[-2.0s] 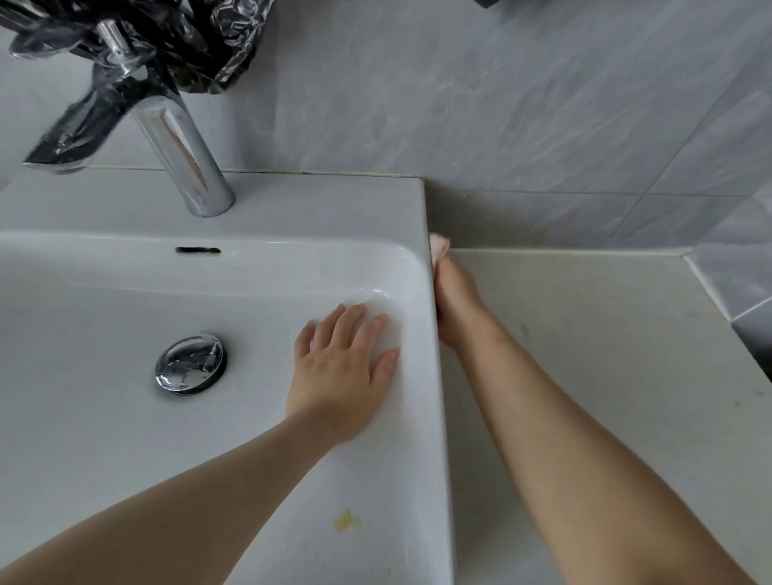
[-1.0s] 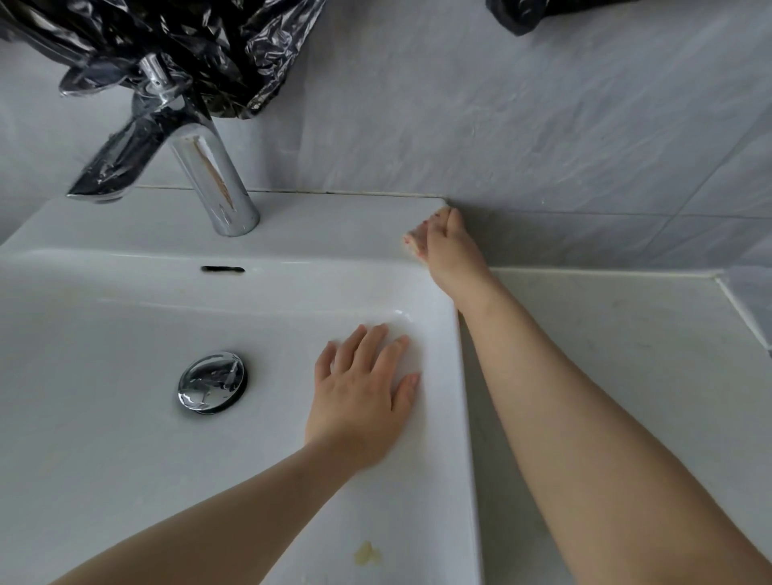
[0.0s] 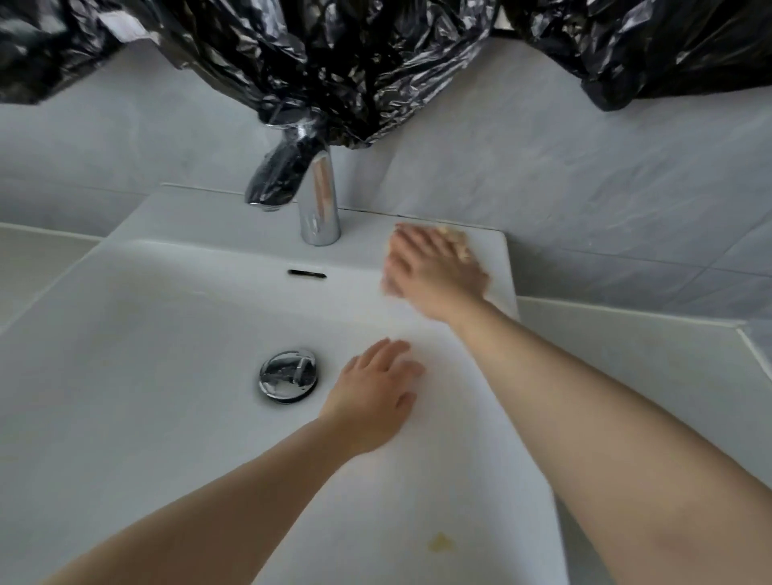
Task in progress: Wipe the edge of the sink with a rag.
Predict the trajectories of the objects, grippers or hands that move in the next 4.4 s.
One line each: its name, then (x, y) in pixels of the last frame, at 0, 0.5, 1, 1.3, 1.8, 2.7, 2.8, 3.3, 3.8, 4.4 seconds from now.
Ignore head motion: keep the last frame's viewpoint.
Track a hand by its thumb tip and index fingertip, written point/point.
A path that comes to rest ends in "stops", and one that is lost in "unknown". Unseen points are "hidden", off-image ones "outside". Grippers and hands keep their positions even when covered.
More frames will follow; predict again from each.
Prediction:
pink spotted rag: (444, 256) (464, 251) (509, 267) (417, 250) (398, 257) (287, 222) (291, 256) (335, 271) (346, 266) (287, 316)
left hand: (410, 379)/(423, 349) (290, 289)/(281, 225) (281, 293)/(286, 226) (277, 293)/(287, 227) (277, 285)/(287, 223) (193, 276)/(222, 240) (195, 274)/(221, 237) (200, 283)/(215, 233) (203, 286)/(208, 226) (283, 278)/(287, 289)
right hand: (392, 257)/(395, 229) (410, 244)/(426, 218) (470, 247)/(490, 236) (366, 244)/(376, 215) (359, 245)/(379, 237) (240, 224)/(260, 200) (252, 253)/(270, 224) (315, 283)/(298, 242) (324, 281)/(303, 249) (314, 247)/(309, 261)

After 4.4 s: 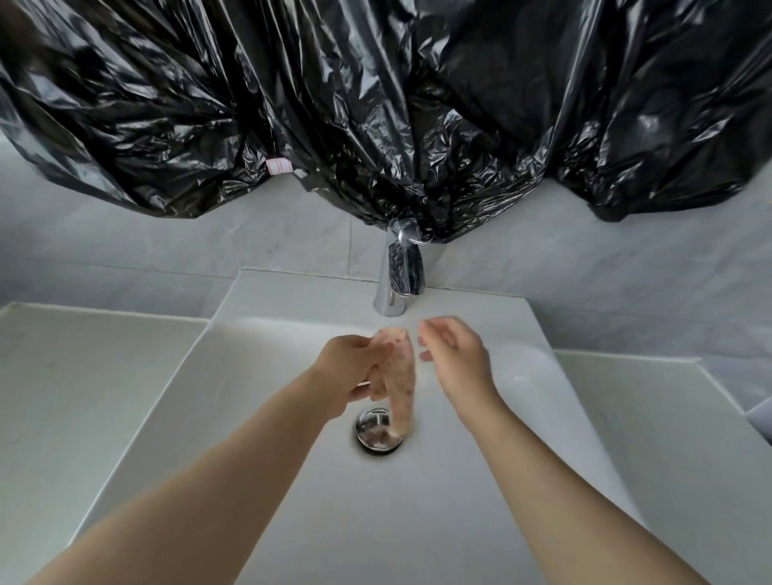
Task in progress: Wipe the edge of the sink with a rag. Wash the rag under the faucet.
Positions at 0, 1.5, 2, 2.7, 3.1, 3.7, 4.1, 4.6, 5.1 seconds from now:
pink spotted rag: (394, 376) (390, 414) (410, 393) (383, 399) (401, 401) (394, 405) (390, 408) (384, 412) (416, 375)
left hand: (390, 346)/(392, 354) (390, 353)/(404, 368) (389, 377)/(401, 376) (379, 369)/(405, 378) (395, 386)/(394, 396) (379, 374)/(398, 379) (386, 367)/(408, 381) (378, 364)/(399, 376) (421, 380)/(417, 353)
right hand: (421, 321)/(419, 332) (388, 359)/(387, 368) (415, 356)/(400, 358) (413, 355)/(410, 349) (418, 355)/(423, 357) (373, 362)/(377, 393) (381, 357)/(386, 390) (386, 350)/(382, 383) (425, 337)/(416, 360)

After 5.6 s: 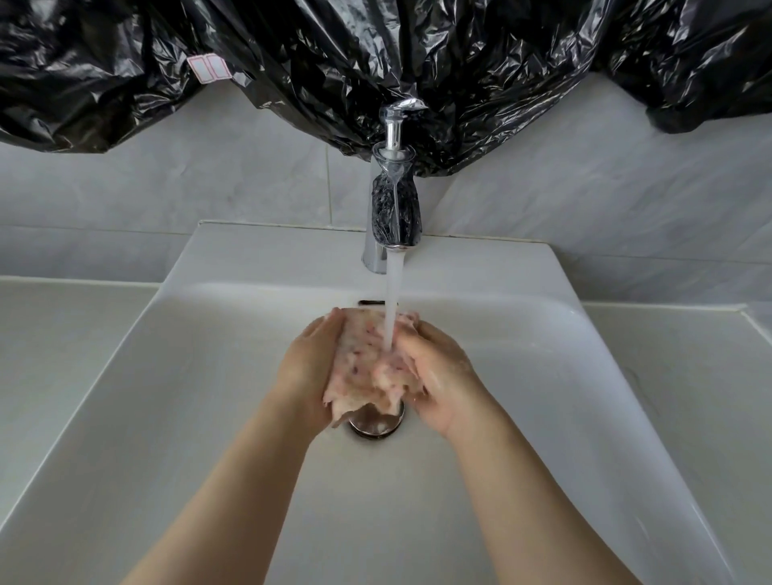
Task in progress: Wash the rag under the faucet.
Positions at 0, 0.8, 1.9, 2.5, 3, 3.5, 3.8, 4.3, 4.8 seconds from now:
pink spotted rag: (372, 364) (365, 413) (405, 368) (390, 372) (375, 351) (397, 360) (393, 396) (382, 381) (370, 365)
left hand: (347, 308)/(380, 319) (361, 336)/(379, 342) (384, 331)/(399, 349) (387, 328)/(395, 353) (361, 335)/(373, 314) (335, 324)/(356, 337) (389, 346)/(407, 370) (380, 349)/(398, 370) (355, 345)/(365, 338)
right hand: (383, 322)/(378, 327) (367, 327)/(355, 347) (376, 319)/(383, 343) (380, 317)/(387, 344) (381, 339)/(386, 342) (427, 309)/(417, 333) (381, 324)/(371, 355) (370, 328)/(360, 354) (360, 344)/(368, 337)

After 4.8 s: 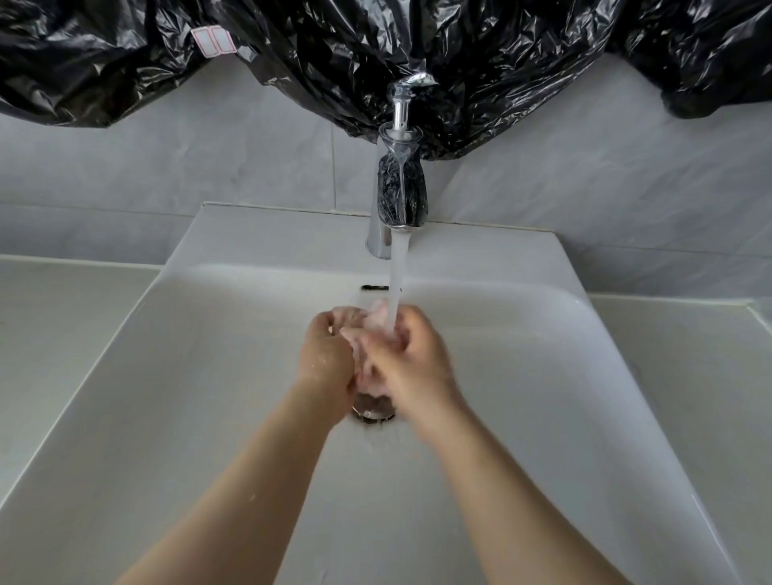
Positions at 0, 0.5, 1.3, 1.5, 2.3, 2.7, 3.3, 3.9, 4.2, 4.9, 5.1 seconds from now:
pink spotted rag: (372, 350) (383, 348) (380, 340) (381, 344) (395, 326) (378, 341) (405, 354) (430, 392) (452, 401) (417, 359) (407, 347)
chrome faucet lever: (413, 83) (413, 83) (413, 83) (413, 83) (412, 87) (405, 135) stops
left hand: (357, 330)/(367, 322) (384, 310)/(407, 339) (381, 338)/(379, 318) (382, 312)/(390, 316) (388, 286)/(407, 309) (376, 275)/(400, 304) (371, 294)/(411, 326) (444, 461)/(434, 414) (439, 452)/(439, 426) (365, 374)/(380, 371) (382, 385)/(392, 364)
right hand: (362, 329)/(370, 322) (389, 300)/(386, 339) (408, 300)/(393, 327) (392, 301)/(381, 316) (430, 121)/(422, 74) (436, 257)/(423, 252) (416, 324)/(426, 307) (455, 384)/(430, 339) (476, 417)/(458, 373) (430, 384)/(412, 382) (423, 402)/(423, 407)

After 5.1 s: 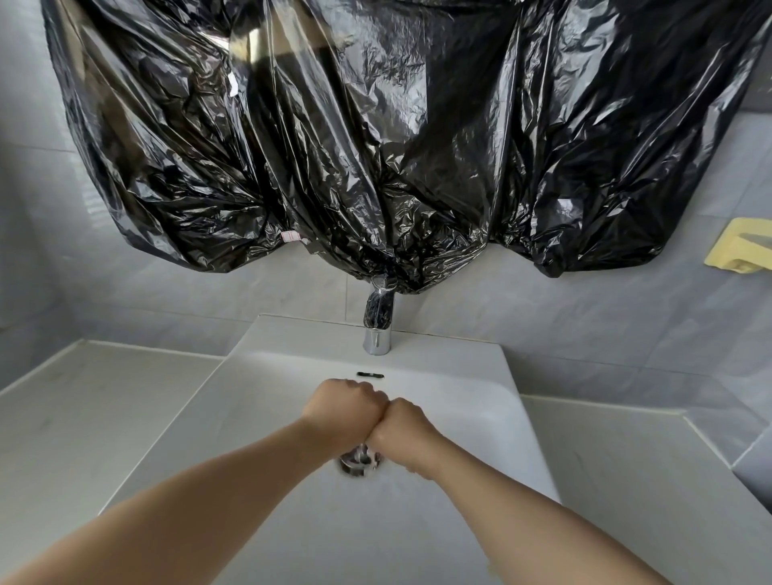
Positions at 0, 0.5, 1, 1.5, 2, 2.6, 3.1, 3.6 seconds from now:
pink spotted rag: (374, 399) (361, 380) (367, 378) (373, 374) (379, 371) (379, 349) (396, 347) (419, 355)
left hand: (359, 426)/(366, 412) (366, 408)/(359, 408) (377, 455)/(365, 434) (358, 399)/(363, 386) (376, 373)/(362, 346) (358, 334)/(366, 344) (376, 323)/(373, 334) (403, 331)/(392, 338)
right hand: (382, 436)/(381, 437) (384, 380)/(380, 359) (392, 404)/(377, 388) (382, 410)/(381, 410) (376, 360)/(384, 360) (390, 357)/(391, 344) (409, 336)/(425, 345) (437, 337)/(436, 332)

